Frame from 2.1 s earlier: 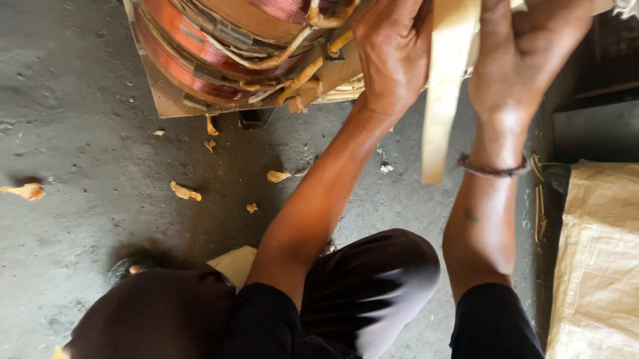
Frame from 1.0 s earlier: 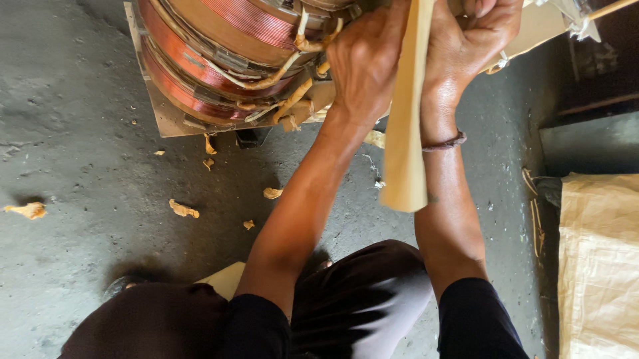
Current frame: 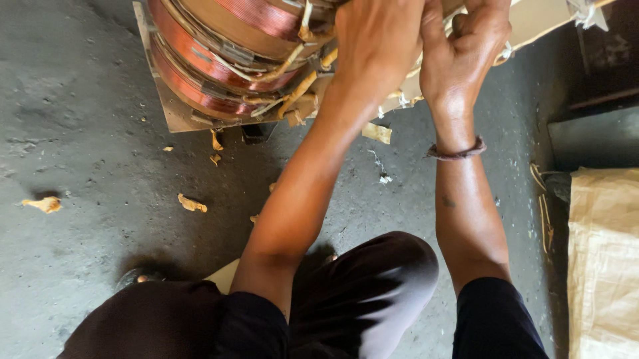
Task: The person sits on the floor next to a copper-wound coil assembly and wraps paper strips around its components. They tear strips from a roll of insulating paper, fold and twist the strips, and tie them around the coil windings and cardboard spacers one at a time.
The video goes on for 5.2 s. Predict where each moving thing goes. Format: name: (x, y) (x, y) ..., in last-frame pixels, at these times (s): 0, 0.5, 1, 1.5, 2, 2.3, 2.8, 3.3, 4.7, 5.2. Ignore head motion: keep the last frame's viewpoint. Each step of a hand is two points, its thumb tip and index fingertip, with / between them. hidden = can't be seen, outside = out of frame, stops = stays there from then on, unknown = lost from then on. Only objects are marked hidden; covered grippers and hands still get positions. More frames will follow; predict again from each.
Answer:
narrow tan insulating paper strip: hidden hidden (425, 12) (422, 14) (424, 32) (430, 81) (401, 29) (412, 29) hidden (437, 18)
right hand: (433, 2)/outside outside (421, 24)/outside (408, 34)/(449, 3) (398, 57)/(443, 31) (412, 32)/(426, 19) (398, 50)/(411, 60) outside (403, 26)/(432, 8) (427, 5)/(459, 41)

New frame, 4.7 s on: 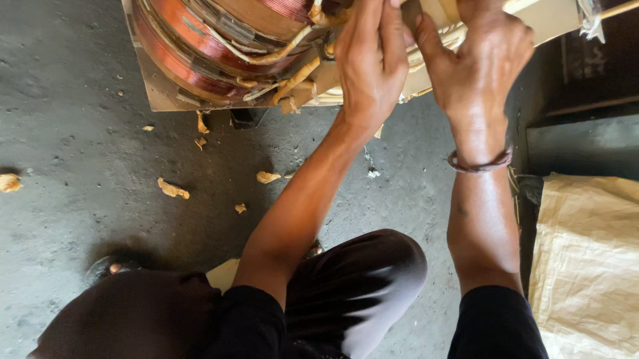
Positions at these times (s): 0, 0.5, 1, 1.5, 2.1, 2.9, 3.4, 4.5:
narrow tan insulating paper strip: hidden (459, 11) (430, 31) (422, 20) (356, 3) outside outside hidden
left hand: (394, 1)/outside outside outside (415, 23)/outside (423, 20)/outside (414, 4)/outside (416, 3)/outside (425, 1)/outside
right hand: (421, 17)/outside outside/(478, 39) outside outside outside (440, 9)/outside outside outside

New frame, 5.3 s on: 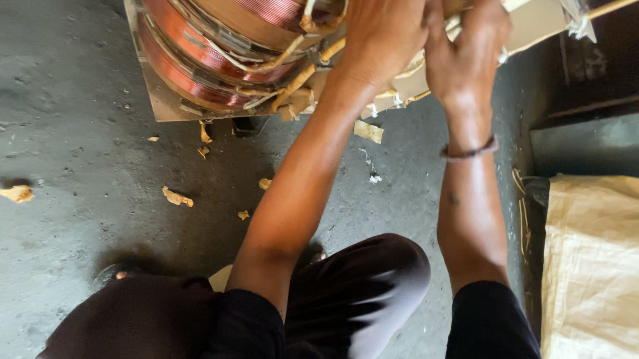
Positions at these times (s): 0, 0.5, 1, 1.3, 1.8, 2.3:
narrow tan insulating paper strip: hidden (422, 8) (432, 12) (439, 17) (419, 10) outside
right hand: (436, 2)/(444, 4) (441, 8)/outside (432, 22)/(433, 42) (449, 33)/(458, 34) outside/(431, 9) outside

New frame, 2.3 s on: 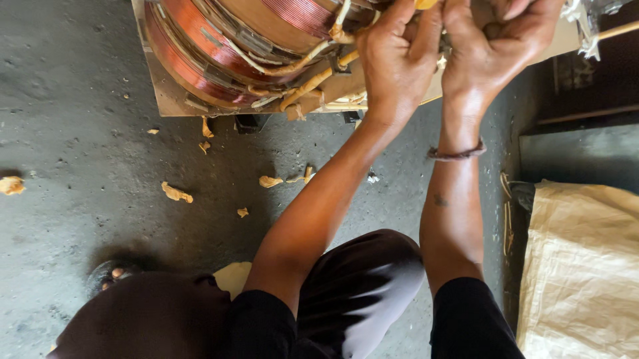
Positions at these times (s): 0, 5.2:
left hand: (434, 7)/(435, 1) (425, 60)/(422, 75)
right hand: outside/(505, 4) (403, 129)/(449, 120)

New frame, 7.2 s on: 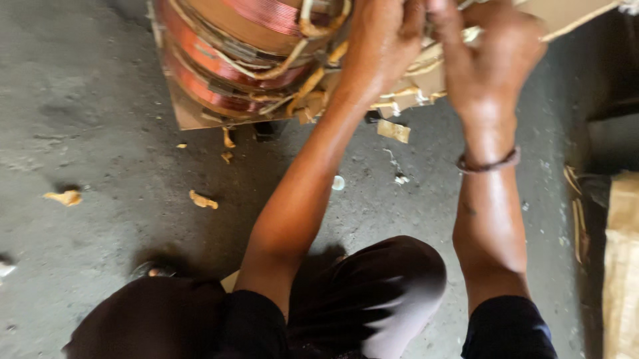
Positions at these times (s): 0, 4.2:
right hand: outside/(452, 18) (331, 193)/(347, 180)

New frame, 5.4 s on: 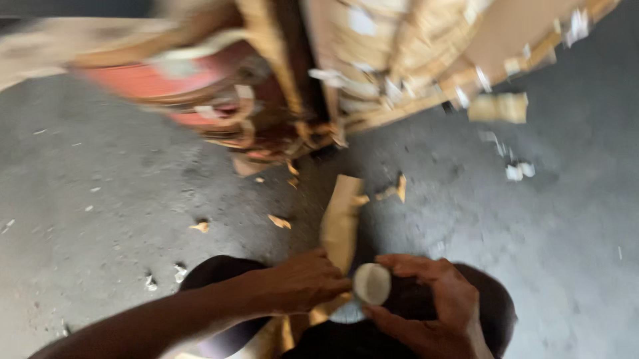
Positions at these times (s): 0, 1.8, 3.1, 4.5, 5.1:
small round white cap: (371, 284) outside hidden hidden hidden
wide tan insulating paper strip: (340, 229) (163, 174) hidden outside outside
left hand: (328, 302)/(333, 292) (325, 210)/(326, 201) unknown
right hand: (372, 304)/(401, 262) outside unknown

